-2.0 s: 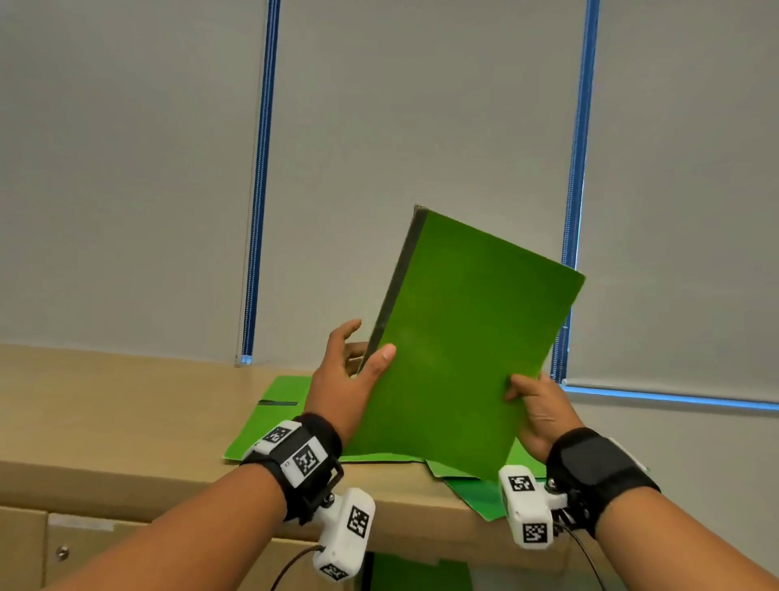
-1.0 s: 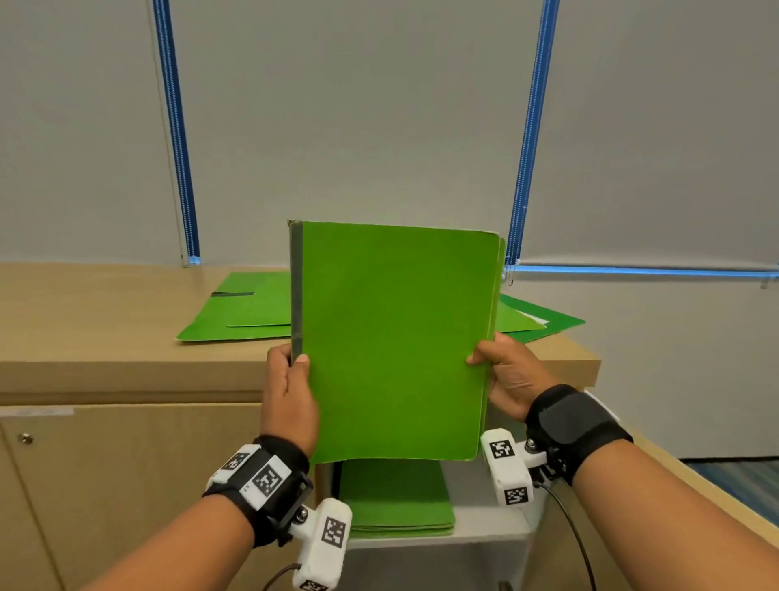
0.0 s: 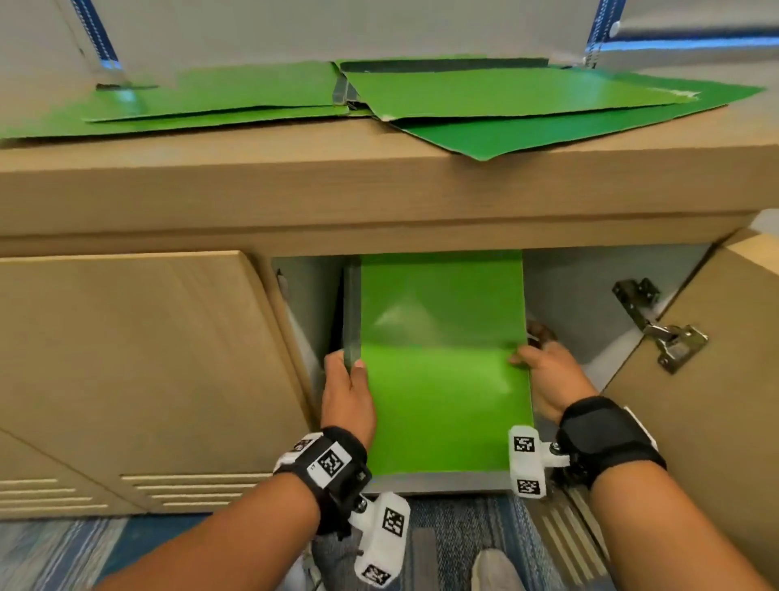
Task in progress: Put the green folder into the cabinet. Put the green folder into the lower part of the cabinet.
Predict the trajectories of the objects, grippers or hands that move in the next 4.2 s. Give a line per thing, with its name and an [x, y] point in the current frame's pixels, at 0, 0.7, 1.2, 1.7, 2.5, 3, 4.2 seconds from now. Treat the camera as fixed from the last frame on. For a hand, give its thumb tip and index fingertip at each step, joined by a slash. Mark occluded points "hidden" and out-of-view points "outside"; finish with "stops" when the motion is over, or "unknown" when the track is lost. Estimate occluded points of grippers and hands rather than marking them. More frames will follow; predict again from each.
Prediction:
green folder with gray spine: [441, 359] [414, 334] [407, 334] [405, 337] [364, 314] stops
green folder with wide dark spine: [499, 88] [499, 88] [499, 88] [499, 88] [499, 88] [426, 65] outside
left hand: [358, 362]/[354, 355] [404, 408]/[413, 361] [395, 403]/[406, 362] [393, 408]/[403, 367] [422, 143]/[420, 136] [417, 116]/[387, 125] unknown
right hand: [512, 362]/[504, 334] [474, 338]/[463, 310] [465, 345]/[471, 322] [452, 361]/[460, 331] [414, 90]/[432, 111] outside/[514, 53] unknown

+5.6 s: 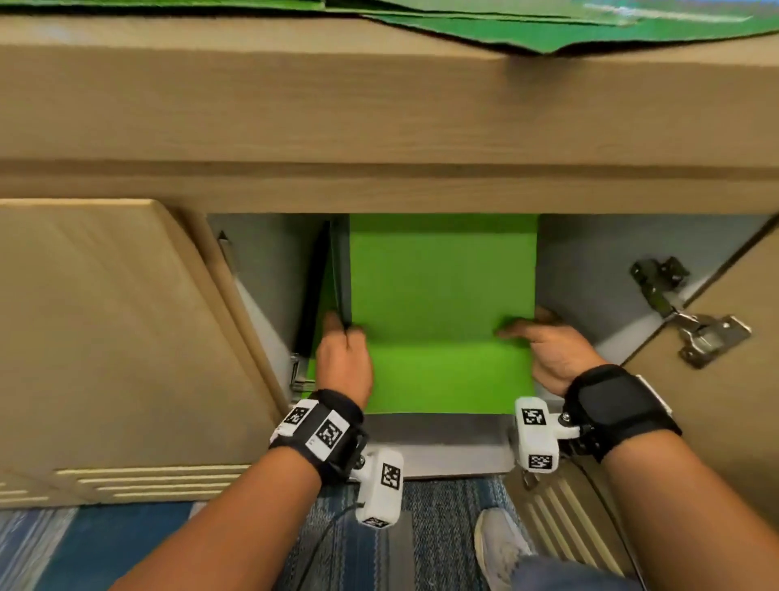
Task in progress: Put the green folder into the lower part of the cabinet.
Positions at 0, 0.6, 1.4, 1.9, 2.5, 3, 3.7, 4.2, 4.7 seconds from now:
green folder with wide dark spine: [436, 311] [390, 313] [388, 319] [388, 299] stops
green folder with thin gray spine: outside outside outside outside outside [299, 3] outside outside outside
left hand: [349, 325]/[343, 315] [391, 392]/[400, 340] [372, 393]/[393, 351] [397, 312]/[413, 259] outside outside/[281, 1] outside unknown
right hand: [497, 340]/[487, 312] [449, 331]/[440, 303] [405, 362]/[441, 316] [402, 295]/[382, 261] outside outside outside outside unknown

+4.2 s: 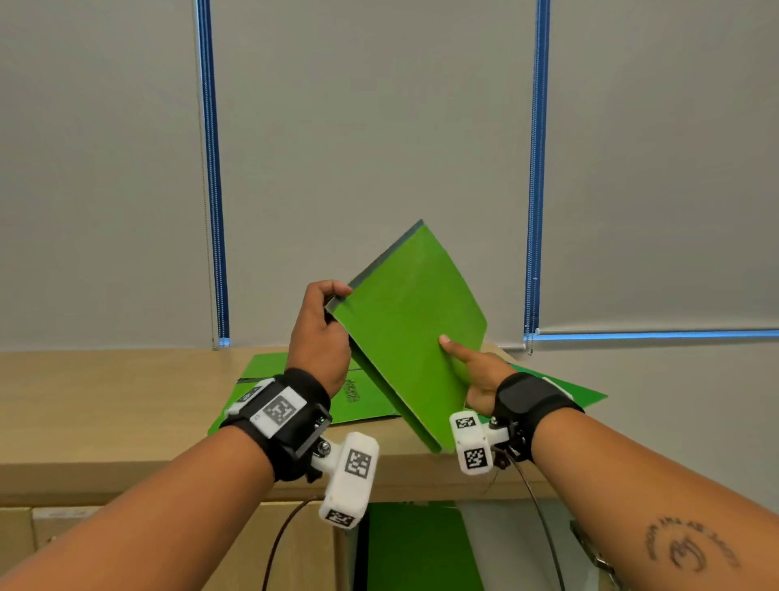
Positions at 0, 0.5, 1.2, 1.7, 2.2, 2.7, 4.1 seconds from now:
green folder with thin gray spine: [411, 329] [415, 356] outside outside outside outside outside
left hand: [335, 330]/[350, 291] [331, 381]/[338, 385] outside outside outside outside outside
right hand: [433, 340]/[434, 352] [463, 374]/[479, 354] outside outside outside outside outside

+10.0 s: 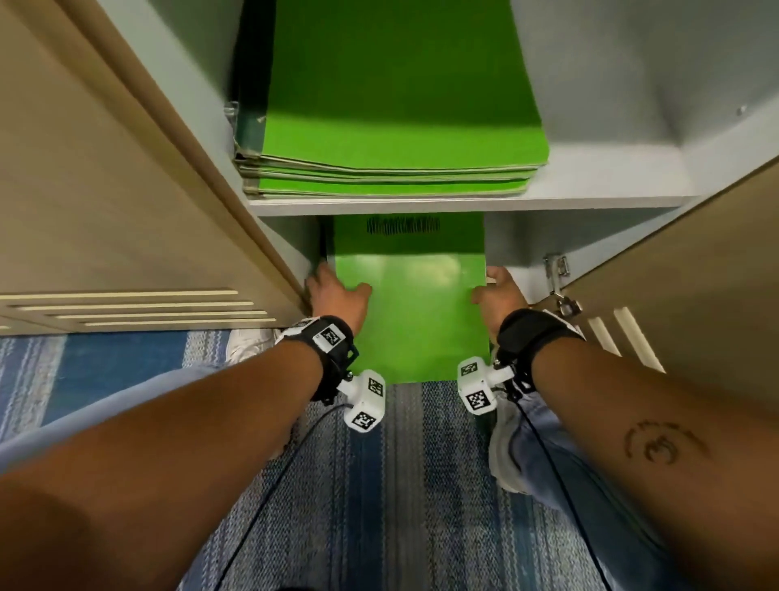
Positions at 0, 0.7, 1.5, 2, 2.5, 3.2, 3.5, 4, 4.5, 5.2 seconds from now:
green folder with black scribble: [411, 292] [390, 272] [385, 268] [391, 267] stops
left hand: [366, 286]/[325, 269] [356, 323]/[386, 279] [357, 314]/[378, 274] [383, 289]/[379, 239] [301, 152]/[325, 69] unknown
right hand: [476, 299]/[474, 276] [437, 258]/[448, 239] [423, 288]/[425, 252] [412, 277]/[423, 258] [392, 162]/[385, 88] unknown

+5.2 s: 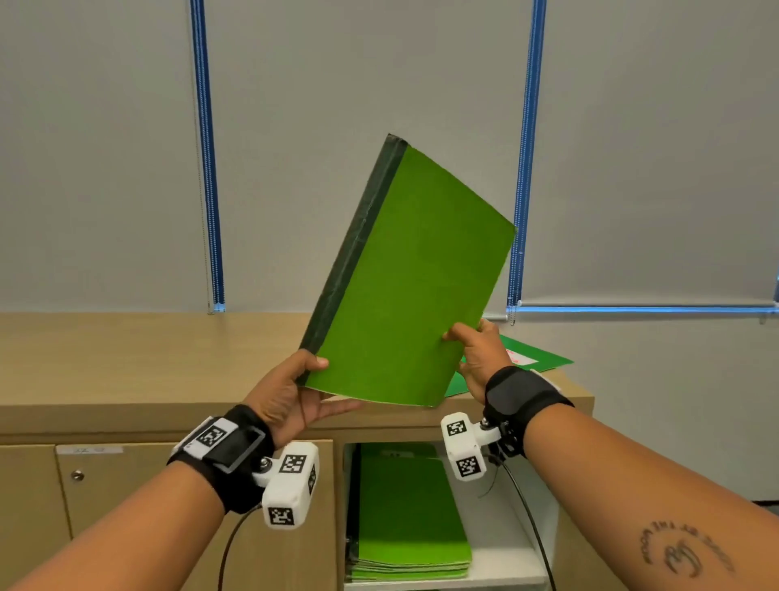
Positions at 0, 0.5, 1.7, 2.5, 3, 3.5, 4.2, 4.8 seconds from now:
green folder with dark green spine: [408, 280] [398, 293] outside outside outside stops
left hand: [334, 368]/[342, 352] [320, 313]/[323, 317] outside outside outside outside outside [402, 483]/[404, 464]
right hand: [442, 332]/[459, 321] [443, 335]/[448, 320] outside outside outside outside outside [413, 489]/[408, 480]

